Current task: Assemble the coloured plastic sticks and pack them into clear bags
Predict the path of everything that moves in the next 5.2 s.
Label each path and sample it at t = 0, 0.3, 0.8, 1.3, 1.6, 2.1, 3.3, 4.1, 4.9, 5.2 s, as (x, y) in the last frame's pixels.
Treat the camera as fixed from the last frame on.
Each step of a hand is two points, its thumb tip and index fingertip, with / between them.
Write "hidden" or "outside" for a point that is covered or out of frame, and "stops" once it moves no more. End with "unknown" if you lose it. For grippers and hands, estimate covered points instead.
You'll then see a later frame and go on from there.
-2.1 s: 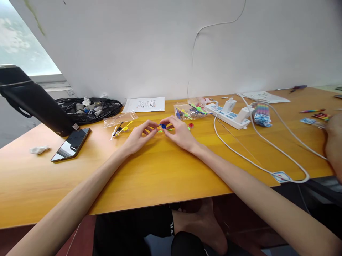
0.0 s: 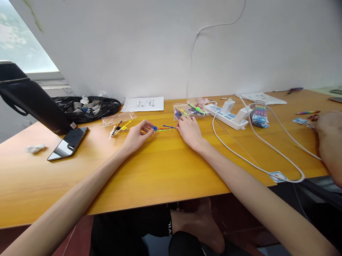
blue plastic disc: (155, 129) (155, 128) (156, 126) (157, 128) (157, 128) (156, 128) (131, 107) (107, 131) stops
blue plastic stick: (169, 127) (170, 127) (159, 122) (153, 126) (156, 124) (155, 127) (131, 108) (105, 132) stops
left hand: (155, 130)/(154, 128) (155, 130)/(155, 128) (155, 128)/(157, 125) (156, 130)/(158, 130) (156, 129)/(158, 127) (157, 131)/(157, 126) (133, 109)/(136, 105) (109, 130)/(109, 133) (157, 128)/(158, 126) (163, 138)/(163, 133)
right hand: (177, 125)/(177, 127) (181, 127)/(178, 125) (168, 122)/(166, 123) (162, 129)/(162, 128) (163, 129)/(162, 128) (161, 130)/(162, 132) (161, 137)/(156, 137) (161, 138)/(156, 139) (181, 118)/(179, 118) (159, 133)/(160, 133)

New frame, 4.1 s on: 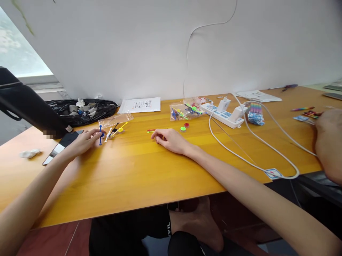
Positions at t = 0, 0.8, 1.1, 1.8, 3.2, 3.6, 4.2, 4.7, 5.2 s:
red plastic disc: (186, 125) hidden hidden (148, 128) (150, 130) (150, 129) (147, 127) stops
red plastic stick: (152, 130) (152, 130) (153, 130) (156, 129) (148, 129) (148, 129) (146, 126) stops
left hand: (105, 132)/(105, 135) (152, 128)/(154, 127) (158, 139)/(159, 134) (154, 131)/(153, 128) (155, 132)/(157, 130) (154, 130)/(156, 132) (151, 128)/(152, 128) (148, 127)/(150, 128) (150, 128)/(151, 124)
right hand: (157, 139)/(152, 140) (177, 118)/(175, 118) (154, 133)/(156, 134) (162, 132)/(157, 131) (156, 132)/(156, 130) (155, 132)/(156, 131) (156, 133)/(154, 131) (157, 132)/(155, 132) (154, 139)/(152, 138)

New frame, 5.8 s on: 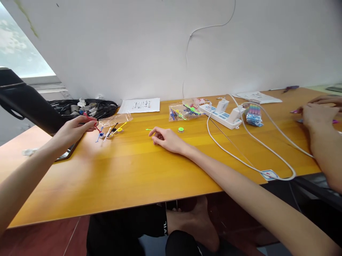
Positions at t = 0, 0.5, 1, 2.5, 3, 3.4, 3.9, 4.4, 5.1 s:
red plastic disc: (91, 119) (97, 139) (94, 138) stops
red plastic stick: (94, 124) (95, 138) (91, 139) stops
green plastic disc: (181, 129) (181, 129) hidden (149, 124) (151, 125) (151, 126) stops
green plastic stick: (150, 129) (150, 129) (150, 129) (157, 133) (164, 137) (161, 135) (162, 132) (163, 131) (165, 131)
left hand: (97, 121)/(97, 122) (99, 136)/(98, 137) (146, 115)/(141, 121) (150, 125)/(148, 128) (152, 126)/(150, 128) (153, 126)/(152, 129) stops
right hand: (153, 139)/(150, 138) (156, 138)/(152, 138) (177, 126)/(177, 122) (164, 130)/(164, 131) (164, 132)/(162, 133) (166, 131)/(164, 132) (168, 130)/(168, 130) (168, 130)/(169, 130) (171, 130)/(172, 130)

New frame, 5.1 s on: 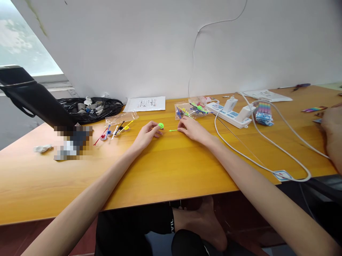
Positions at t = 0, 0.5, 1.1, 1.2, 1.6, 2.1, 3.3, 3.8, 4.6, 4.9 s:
green plastic stick: (174, 130) (169, 121) (162, 126) stops
left hand: (162, 125)/(161, 128) (163, 126)/(162, 129) (165, 128)/(165, 130) (165, 128)/(165, 130) (166, 129)/(165, 131) (165, 129)/(164, 131) (166, 127)/(168, 131) stops
right hand: (178, 128)/(179, 129) (172, 121)/(173, 121) (165, 127)/(167, 127) (165, 128)/(167, 128) (165, 127)/(167, 128) (164, 128)/(167, 128) (164, 126)/(162, 130) (165, 127)/(160, 128) stops

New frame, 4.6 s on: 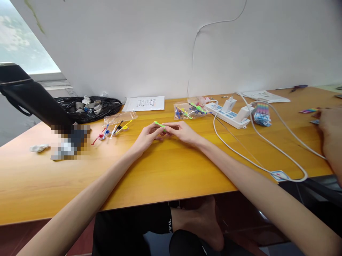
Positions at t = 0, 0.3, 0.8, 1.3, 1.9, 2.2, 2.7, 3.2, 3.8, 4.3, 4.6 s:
green plastic disc: (163, 127) (163, 128) (163, 125) (162, 125) (162, 128) (161, 129) (159, 127) (121, 130) (121, 130) (120, 134) (120, 134)
green plastic stick: (161, 125) (161, 125) (163, 127) (161, 126) (162, 129) (162, 129) (158, 128) (120, 132) (121, 131) (118, 135) (118, 135)
left hand: (165, 128)/(167, 130) (165, 128)/(167, 130) (163, 126)/(166, 128) (162, 125)/(162, 125) (163, 127)/(162, 127) (165, 131)/(163, 128) (161, 129)/(162, 128) (125, 131)/(121, 128) (124, 131)/(120, 133) (156, 129)/(152, 131) (160, 135)/(156, 137)
right hand: (164, 129)/(158, 126) (164, 129)/(158, 127) (162, 128)/(158, 126) (162, 127)/(160, 125) (162, 128)/(165, 126) (163, 128)/(166, 126) (164, 124)/(165, 125) (164, 127)/(164, 128) (163, 128)/(163, 130) (180, 122)/(179, 124) (180, 123)/(179, 126)

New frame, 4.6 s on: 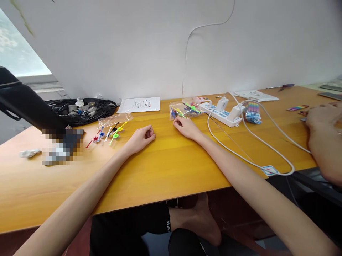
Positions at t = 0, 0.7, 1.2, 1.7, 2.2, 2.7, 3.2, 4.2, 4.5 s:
empty clear plastic bag: (116, 119) (116, 119) (113, 117) (113, 118) (144, 111) (151, 119) (158, 122) (158, 129) (160, 128)
left hand: (156, 136)/(152, 137) (148, 131)/(149, 129) (135, 127)/(133, 123) (135, 125)/(134, 119) (151, 128)/(158, 114) (159, 141)/(173, 129) (158, 136)/(161, 115) (156, 133)/(159, 115) (155, 134)/(159, 115)
right hand: (176, 123)/(174, 126) (175, 125)/(173, 127) (175, 125)/(173, 127) (175, 125)/(173, 127) (176, 114)/(175, 113) (172, 122)/(176, 112) (169, 118)/(171, 111) (158, 130)/(157, 127) (156, 135)/(155, 124)

